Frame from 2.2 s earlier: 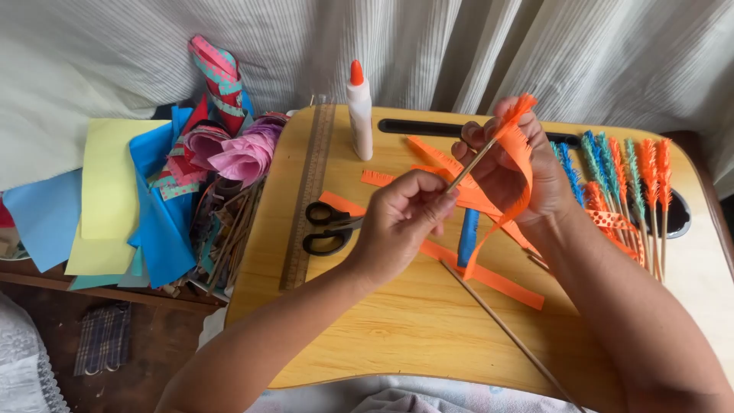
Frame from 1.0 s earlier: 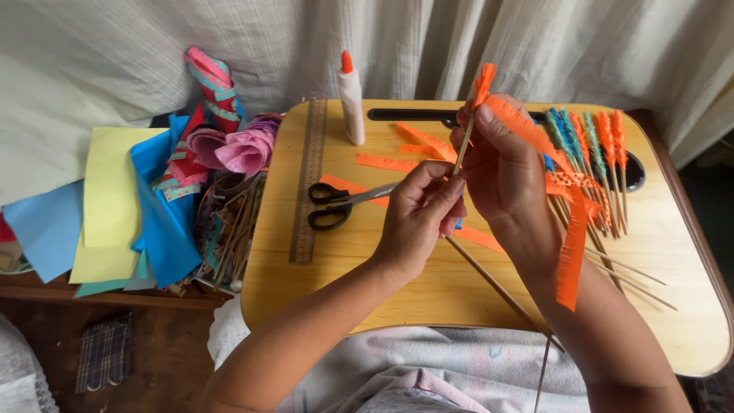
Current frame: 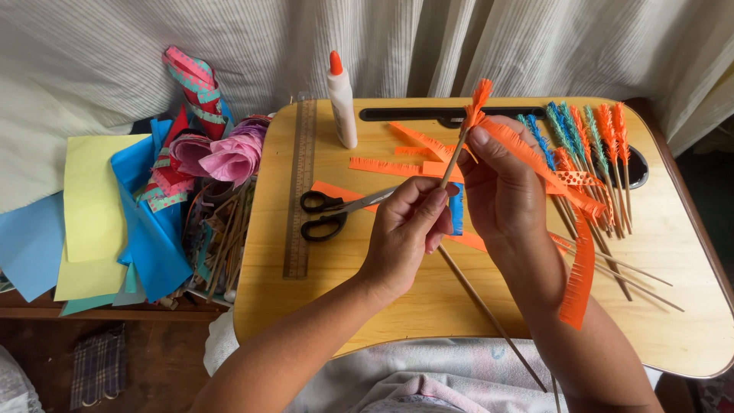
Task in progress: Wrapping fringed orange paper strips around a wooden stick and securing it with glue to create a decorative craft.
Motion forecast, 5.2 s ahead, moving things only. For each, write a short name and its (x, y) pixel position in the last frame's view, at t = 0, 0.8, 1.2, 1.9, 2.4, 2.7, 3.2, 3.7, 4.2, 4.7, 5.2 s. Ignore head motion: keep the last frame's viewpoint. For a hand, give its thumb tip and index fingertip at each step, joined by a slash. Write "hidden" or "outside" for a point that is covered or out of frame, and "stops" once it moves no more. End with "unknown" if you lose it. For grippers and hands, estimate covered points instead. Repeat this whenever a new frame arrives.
fringed orange paper strip: (556, 184) (555, 186) (558, 190) (569, 183) (571, 185) (571, 188) (577, 190) (587, 186) (594, 186) stops
right hand: (478, 131)/(487, 124) (480, 128)/(490, 121) (484, 130)/(489, 114) (489, 132)/(486, 112) (480, 131)/(484, 115) (482, 124)/(487, 112) (481, 126)/(484, 114) (494, 124)/(496, 109) (496, 124)/(501, 103) (493, 126)/(501, 111) (502, 122)/(508, 111)

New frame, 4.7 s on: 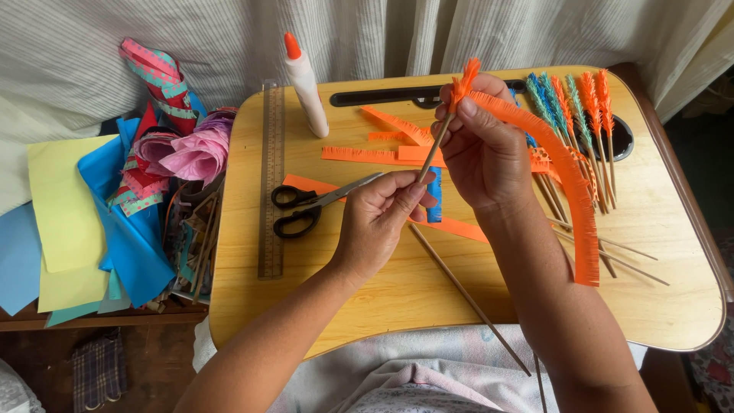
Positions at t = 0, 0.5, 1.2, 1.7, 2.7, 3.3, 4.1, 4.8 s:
fringed orange paper strip: (568, 168) (569, 164) (540, 148) (526, 120) (539, 137) (541, 149) (531, 137) (529, 136)
left hand: (421, 186)/(434, 178) (418, 185)/(428, 177) (414, 181)/(433, 179) (417, 183)/(441, 188) (419, 186)/(436, 195) (414, 183)/(435, 192) (411, 179)/(431, 184) (411, 180)/(421, 178)
right hand: (459, 106)/(468, 89) (468, 100)/(474, 88) (475, 92)/(477, 82) (471, 103)/(482, 76) (475, 111)/(449, 57) (476, 101)/(474, 80) (466, 96)/(481, 59) (459, 99)/(471, 52)

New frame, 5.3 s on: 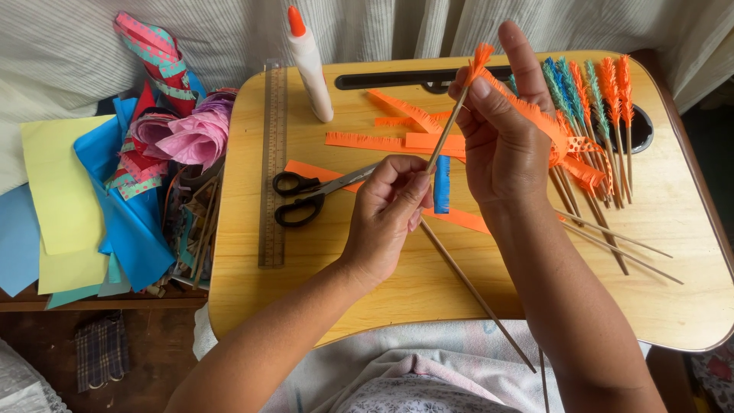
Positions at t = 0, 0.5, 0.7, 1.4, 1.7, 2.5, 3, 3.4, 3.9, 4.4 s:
wooden stick with orange fringed tip: (442, 140) (434, 131) (431, 130) (428, 130) (429, 130) (431, 135) (431, 138) stops
fringed orange paper strip: (547, 126) (542, 127) (537, 129) (530, 128) (531, 132) (526, 138) (526, 138) (537, 130) (538, 129) (542, 126)
right hand: (472, 84)/(504, 28) (464, 91)/(492, 33) (463, 92)/(486, 38) (461, 94)/(489, 45) (462, 95)/(497, 44) (456, 98)/(502, 44) (455, 97)/(500, 45) (467, 92)/(488, 37) (467, 90)/(490, 40) (473, 88)/(498, 40)

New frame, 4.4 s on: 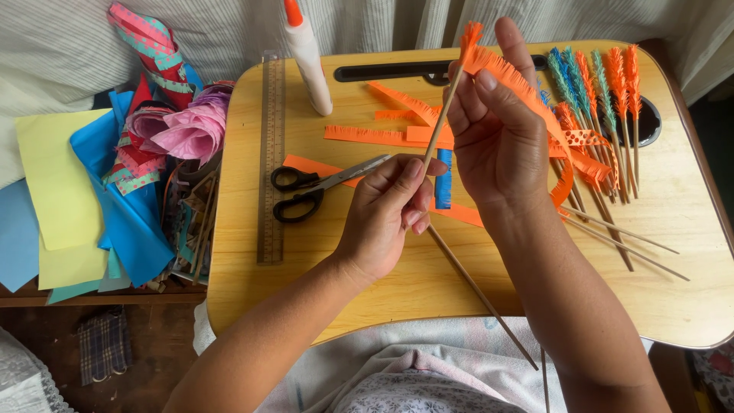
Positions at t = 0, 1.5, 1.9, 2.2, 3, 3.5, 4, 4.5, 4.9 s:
fringed orange paper strip: (548, 119) (554, 117) (549, 125) (546, 128) (526, 142) (515, 150) (523, 146) (526, 96) (528, 94)
left hand: (418, 165)/(433, 176) (421, 168)/(431, 178) (427, 170)/(430, 175) (428, 172)/(428, 175) (427, 176)/(441, 168) (430, 179)/(438, 172) (433, 180)/(438, 168) (444, 186)/(450, 170) (445, 186)/(450, 173)
right hand: (477, 79)/(503, 29) (476, 82)/(569, 19) (471, 85)/(588, 15) (465, 85)/(609, 16) (458, 80)/(613, 18) (447, 78)/(603, 18) (458, 75)/(618, 17) (470, 86)/(487, 44) (470, 84)/(496, 36)

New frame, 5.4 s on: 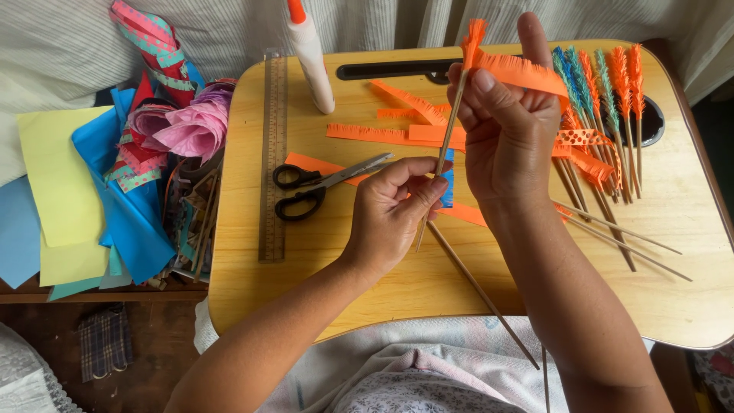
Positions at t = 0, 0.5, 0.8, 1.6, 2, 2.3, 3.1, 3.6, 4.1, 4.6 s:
fringed orange paper strip: (540, 78) (545, 86) (547, 91) (553, 95) (546, 109) (545, 113) (543, 121) (538, 125) (550, 110) (546, 118)
left hand: (446, 183)/(450, 169) (444, 183)/(442, 174) (447, 184)/(439, 178) (450, 188)/(459, 186) (445, 181)/(446, 187) (442, 177)/(443, 188) (441, 180)/(440, 178) (442, 178)/(437, 183) (448, 182)/(458, 182) (444, 181)/(445, 191)
right hand: (475, 77)/(527, 22) (472, 78)/(541, 21) (468, 80)/(542, 20) (477, 75)/(542, 17) (478, 77)/(543, 18) (476, 79)/(547, 17) (474, 82)/(559, 15) (461, 88)/(555, 18) (469, 78)/(558, 5) (470, 82)/(562, 6)

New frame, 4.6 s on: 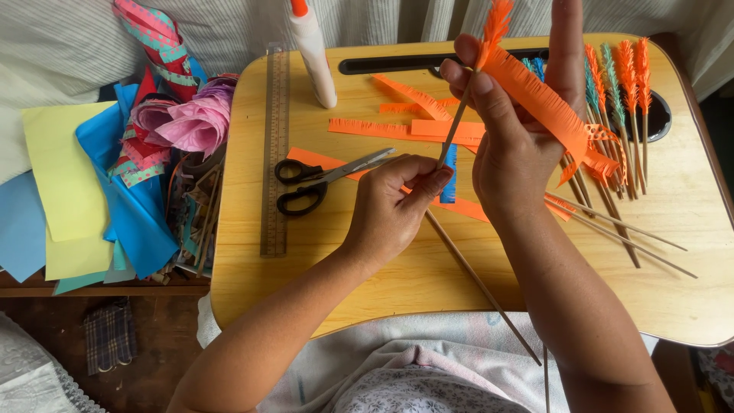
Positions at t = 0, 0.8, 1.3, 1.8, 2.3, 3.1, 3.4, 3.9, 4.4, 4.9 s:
wooden stick with orange fringed tip: (452, 131) (448, 131) (451, 130) (456, 128) (447, 127) (443, 120) (433, 111) (471, 127) (484, 139) (444, 113)
fringed orange paper strip: (550, 109) (552, 116) (547, 111) (546, 103) (550, 112) (543, 108) (525, 106) (547, 111) (553, 129) (523, 102)
left hand: (447, 173)/(447, 184) (445, 172)/(443, 179) (450, 175)/(444, 181) (453, 176)/(444, 193) (440, 166)/(448, 175) (427, 156)/(446, 169) (421, 151)/(438, 166) (441, 167)/(456, 187) (450, 180)/(466, 207) (418, 150)/(437, 179)
right hand: (474, 72)/outside (493, 69)/outside (474, 69)/outside (476, 74)/outside (495, 67)/outside (473, 62)/outside (466, 72)/outside (513, 61)/outside (525, 72)/outside (494, 45)/outside

